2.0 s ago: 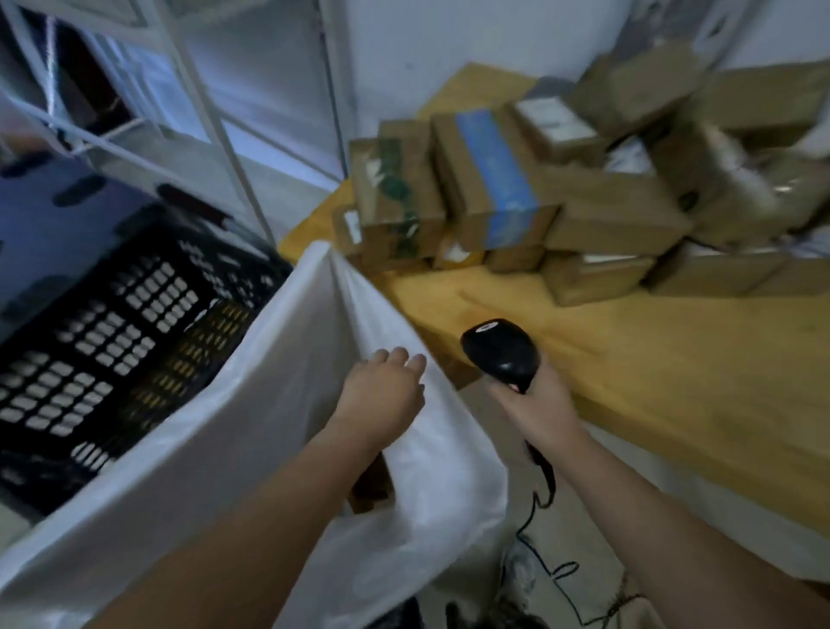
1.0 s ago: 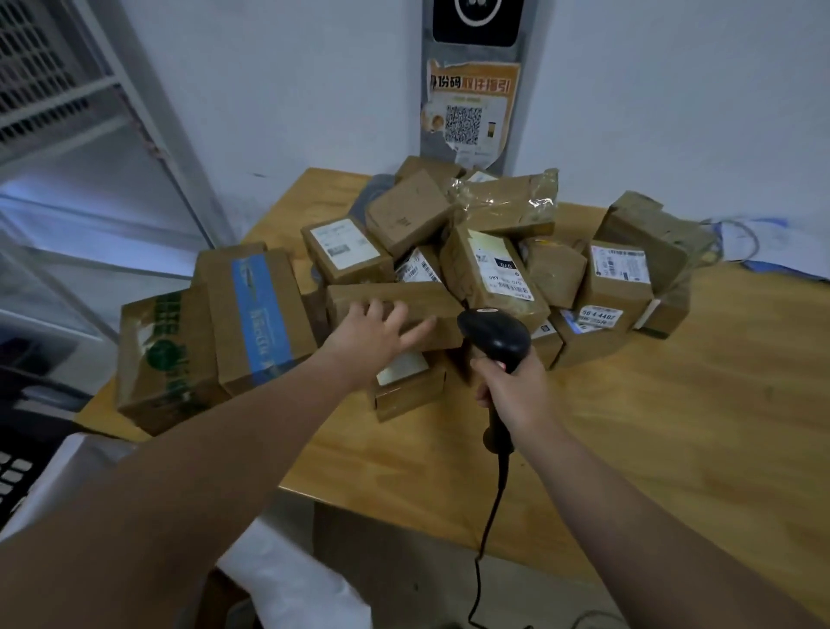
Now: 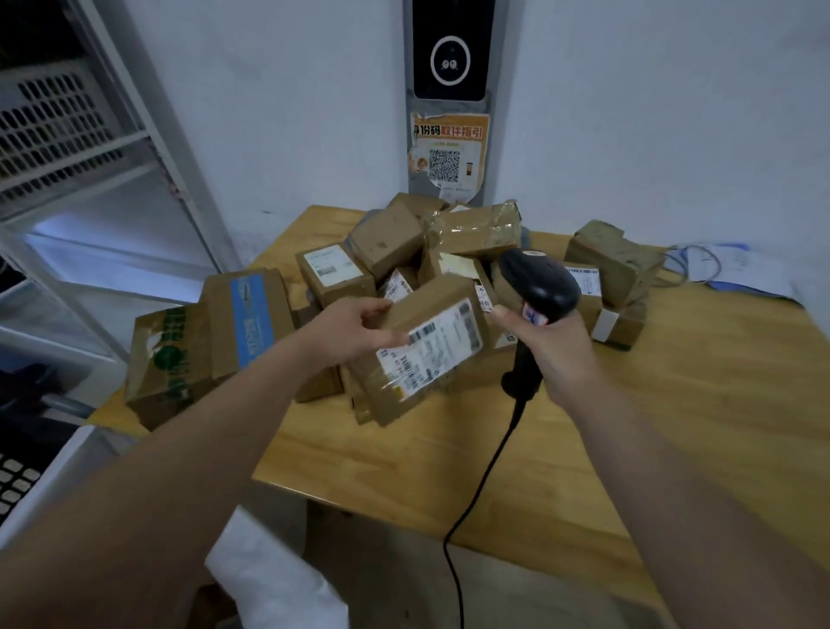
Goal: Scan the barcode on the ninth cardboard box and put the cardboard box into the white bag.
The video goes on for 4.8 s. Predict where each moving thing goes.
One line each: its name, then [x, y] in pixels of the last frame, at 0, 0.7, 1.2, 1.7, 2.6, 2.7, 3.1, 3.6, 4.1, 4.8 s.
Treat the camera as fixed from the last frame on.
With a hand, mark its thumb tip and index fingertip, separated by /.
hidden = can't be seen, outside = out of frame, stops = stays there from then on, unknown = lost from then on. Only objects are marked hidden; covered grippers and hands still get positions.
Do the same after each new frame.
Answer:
black handheld barcode scanner: [536, 305] [539, 353] [476, 358] [474, 365] [463, 367] [457, 369] [297, 431] [200, 588] [222, 578] [229, 555]
flat cardboard box with yellow-cornered label: [418, 348] [439, 319] [399, 334] [385, 335] [376, 336] [374, 337] [247, 398] [124, 617] [215, 559] [170, 603]
left hand: [414, 334]/[400, 302] [429, 313]/[374, 300] [405, 352]/[380, 331] [390, 352]/[365, 332] [381, 350]/[356, 331] [380, 354]/[355, 334] [259, 430]/[225, 414] outside [213, 579]/[194, 555] [150, 604]/[152, 589]
right hand: [492, 310]/[504, 292] [503, 343]/[504, 337] [445, 365]/[452, 379] [443, 371]/[458, 397] [433, 374]/[446, 399] [425, 378]/[441, 404] [266, 454]/[277, 463] [178, 621]/[185, 603] [213, 600]/[222, 589] [225, 580]/[228, 582]

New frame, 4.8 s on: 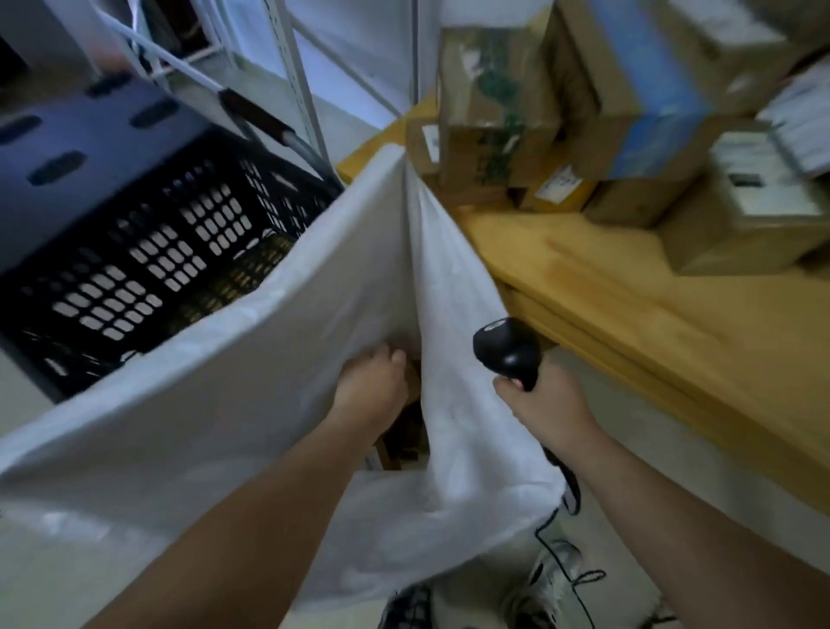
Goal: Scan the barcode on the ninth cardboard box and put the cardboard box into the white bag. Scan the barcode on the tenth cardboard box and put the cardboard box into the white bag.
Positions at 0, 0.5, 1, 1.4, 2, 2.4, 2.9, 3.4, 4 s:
black handheld barcode scanner: [512, 361] outside outside outside outside outside outside outside outside
cardboard box with pale 010 label: [746, 208] [746, 208] [754, 179] [780, 244] [769, 255] [784, 227] [798, 222] [817, 216] [827, 214]
left hand: [398, 373]/[394, 360] [674, 243]/[659, 205] outside/[807, 169] outside [811, 284]/[725, 248] outside/[721, 219] outside/[727, 204] outside/[730, 200] outside/[723, 202]
right hand: [497, 383]/[516, 387] [828, 312]/outside outside outside outside outside outside outside outside

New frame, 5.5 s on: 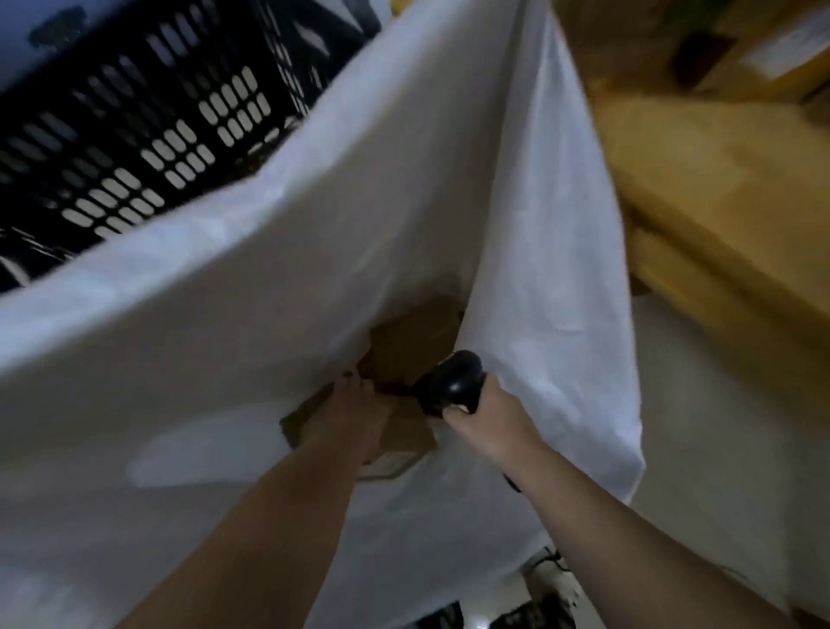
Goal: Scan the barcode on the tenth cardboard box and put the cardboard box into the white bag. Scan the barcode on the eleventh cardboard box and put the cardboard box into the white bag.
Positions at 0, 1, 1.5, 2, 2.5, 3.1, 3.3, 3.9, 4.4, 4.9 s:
black handheld barcode scanner: [454, 385] [650, 370] hidden hidden hidden hidden hidden hidden hidden hidden
cardboard box with pale 010 label: [396, 438] [416, 468] stops
left hand: [372, 446]/[384, 401] [458, 365]/[449, 342] unknown
right hand: [441, 403]/[461, 382] [607, 401]/[646, 418] unknown

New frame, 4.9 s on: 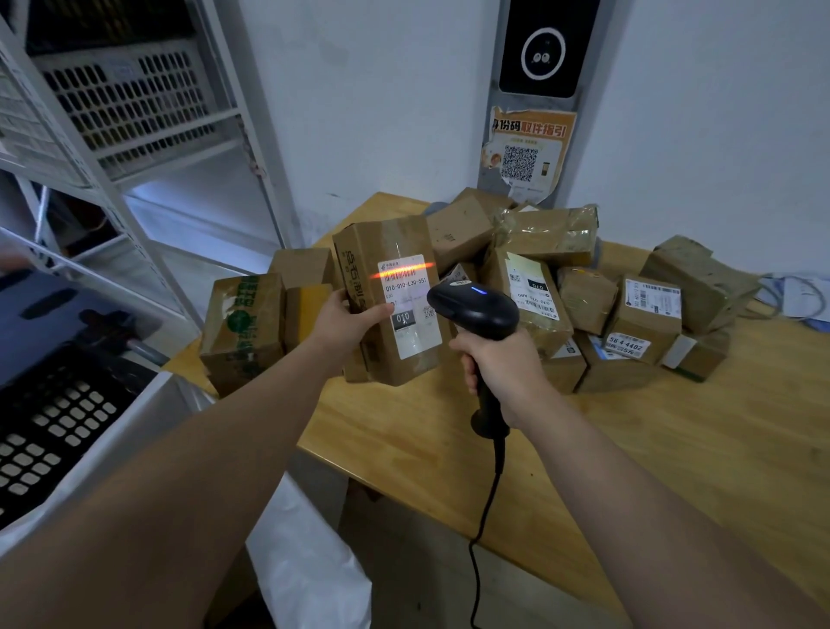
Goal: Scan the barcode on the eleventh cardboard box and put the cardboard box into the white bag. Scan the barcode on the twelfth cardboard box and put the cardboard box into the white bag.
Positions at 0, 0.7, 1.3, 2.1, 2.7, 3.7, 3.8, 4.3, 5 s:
black handheld barcode scanner: [480, 327] [281, 417] [225, 559] [251, 534] [258, 523] [474, 373] [474, 366] [477, 361] [473, 373]
cardboard box with blue tape: [393, 298] [204, 363] [136, 622] [231, 535] [215, 519] hidden hidden hidden hidden
small cardboard box with large white label: [355, 367] [355, 367] [355, 367] [355, 367] [355, 367] [355, 367] [355, 367] [362, 319] [371, 356]
left hand: [391, 307]/[364, 290] [191, 402]/[148, 377] [148, 614]/[112, 596] [253, 531]/[245, 509] [211, 539]/[213, 517] [385, 367]/[375, 339] [389, 357]/[370, 331] [395, 342]/[380, 319] [390, 369]/[364, 346]
right hand: [450, 344]/[455, 355] [251, 442]/[264, 462] [207, 582]/[235, 558] [245, 549]/[259, 532] [253, 546]/[262, 541] [450, 380]/[478, 352] [450, 373]/[473, 351] [456, 369]/[467, 354] [452, 381]/[462, 370]

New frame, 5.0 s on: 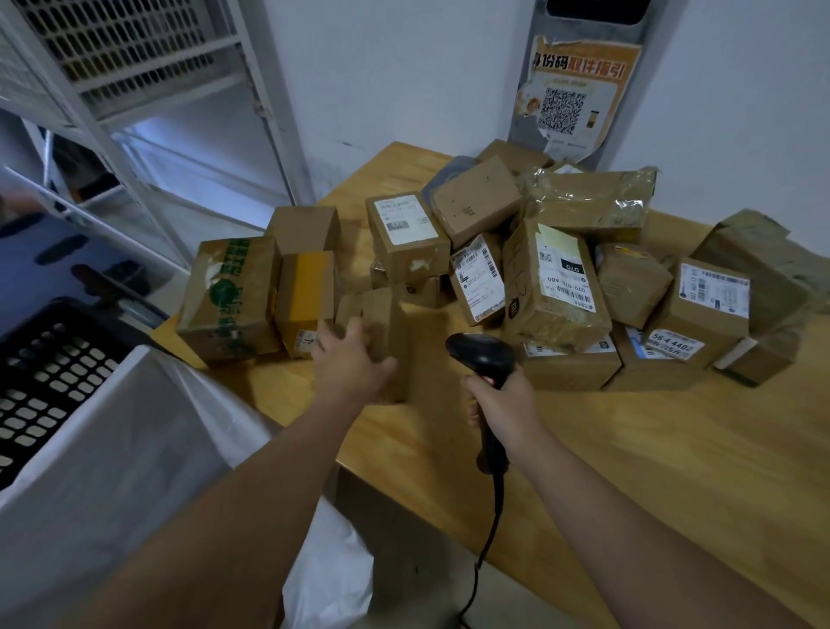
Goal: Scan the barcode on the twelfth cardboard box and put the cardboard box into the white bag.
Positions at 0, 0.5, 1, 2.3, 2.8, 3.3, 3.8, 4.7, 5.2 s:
black handheld barcode scanner: [486, 371] [505, 391] [505, 394] [498, 402] [509, 375] [522, 367] [489, 409] [486, 400] [275, 457]
small cardboard box with large white label: [372, 337] [403, 355] [414, 363] [446, 410] [443, 369] [447, 355] [400, 370] [398, 372] [215, 450]
left hand: [391, 357]/[364, 328] [401, 424]/[425, 377] [410, 373]/[363, 354] [445, 394]/[428, 392] [429, 365]/[415, 357] [442, 375]/[399, 316] [412, 389]/[346, 319] [409, 389]/[341, 321] [208, 479]/[146, 404]
right hand: [462, 378]/[473, 366] [482, 397]/[490, 388] [478, 401]/[488, 386] [467, 396]/[480, 381] [478, 375]/[486, 353] [485, 373]/[495, 351] [456, 413]/[474, 434] [452, 403]/[467, 430] [245, 475]/[260, 509]

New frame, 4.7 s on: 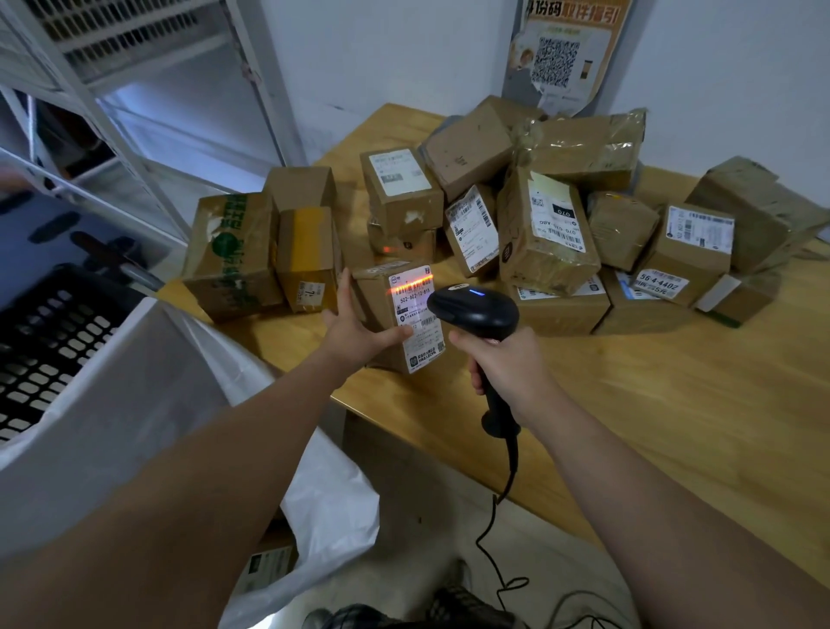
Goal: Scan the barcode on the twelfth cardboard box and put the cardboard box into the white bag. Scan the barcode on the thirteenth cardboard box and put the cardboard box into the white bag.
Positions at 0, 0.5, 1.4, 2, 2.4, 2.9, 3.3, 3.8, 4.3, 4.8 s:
black handheld barcode scanner: [481, 328] [285, 383] [221, 505] [239, 466] [291, 387] [349, 277] [368, 268] [374, 275] [449, 247] [496, 239]
small cardboard box with large white label: [398, 316] [216, 389] [172, 563] hidden hidden hidden hidden hidden hidden hidden
cardboard box with green-printed tape: [233, 254] [233, 254] [233, 254] [233, 254] [233, 254] [231, 235] [236, 241] [229, 236] [375, 213] [436, 240]
left hand: [408, 328]/[342, 267] [224, 404]/[161, 344] [182, 593]/[162, 538] [197, 503]/[196, 486] [204, 408]/[205, 372] [266, 270]/[231, 235] [274, 265]/[238, 222] [247, 250]/[238, 213] [295, 190]/[321, 194] [389, 215]/[389, 233]
right hand: [450, 333]/[463, 355] [259, 402]/[274, 428] [201, 520]/[215, 503] [218, 485]/[237, 465] [272, 401]/[277, 404] [321, 286]/[342, 271] [344, 278]/[358, 272] [350, 279]/[354, 290] [414, 233]/[421, 233] [455, 249]/[465, 237]

